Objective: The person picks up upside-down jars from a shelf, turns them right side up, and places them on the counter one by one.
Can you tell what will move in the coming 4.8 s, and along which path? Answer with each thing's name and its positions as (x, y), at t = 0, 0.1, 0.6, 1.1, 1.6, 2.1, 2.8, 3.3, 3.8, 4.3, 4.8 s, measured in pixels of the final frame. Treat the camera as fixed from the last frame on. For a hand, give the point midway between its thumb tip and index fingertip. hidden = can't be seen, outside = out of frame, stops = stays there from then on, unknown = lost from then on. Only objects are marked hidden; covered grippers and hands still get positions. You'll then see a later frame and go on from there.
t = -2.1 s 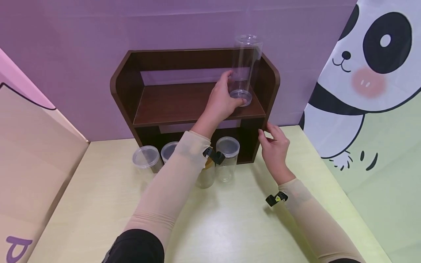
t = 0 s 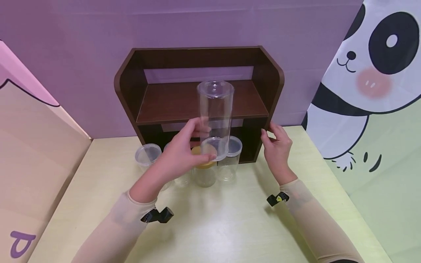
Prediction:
tall clear plastic jar with clear lid: (215, 121) (213, 123) (207, 143) (205, 161) (203, 169) (204, 171) (212, 178) (213, 182) (215, 181) (215, 181) (210, 183)
left hand: (206, 138) (205, 142) (199, 157) (197, 177) (195, 181) (195, 184) (201, 190) (205, 191) (205, 193) (193, 190) (180, 186)
right hand: (257, 127) (256, 127) (256, 126) (256, 126) (256, 126) (261, 129) (207, 160) (206, 167) (208, 165) (227, 165) (230, 177)

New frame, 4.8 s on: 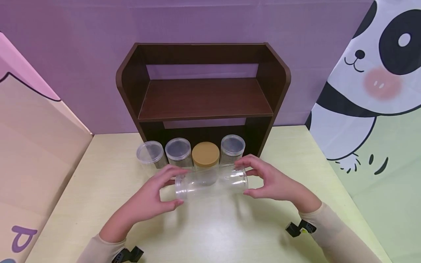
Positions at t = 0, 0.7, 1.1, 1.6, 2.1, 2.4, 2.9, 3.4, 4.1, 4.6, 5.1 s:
tall clear plastic jar with clear lid: (212, 183) (210, 185) (209, 185) (209, 190) (210, 189) (211, 189) (214, 187) (230, 183) (251, 172) (253, 163) (255, 158)
left hand: (181, 185) (178, 183) (181, 179) (196, 175) (212, 174) (213, 175) (207, 172) (186, 164) (176, 163) stops
right hand: (232, 177) (230, 182) (224, 188) (211, 193) (205, 192) (206, 191) (209, 189) (225, 186) (246, 175) (247, 166) (248, 162)

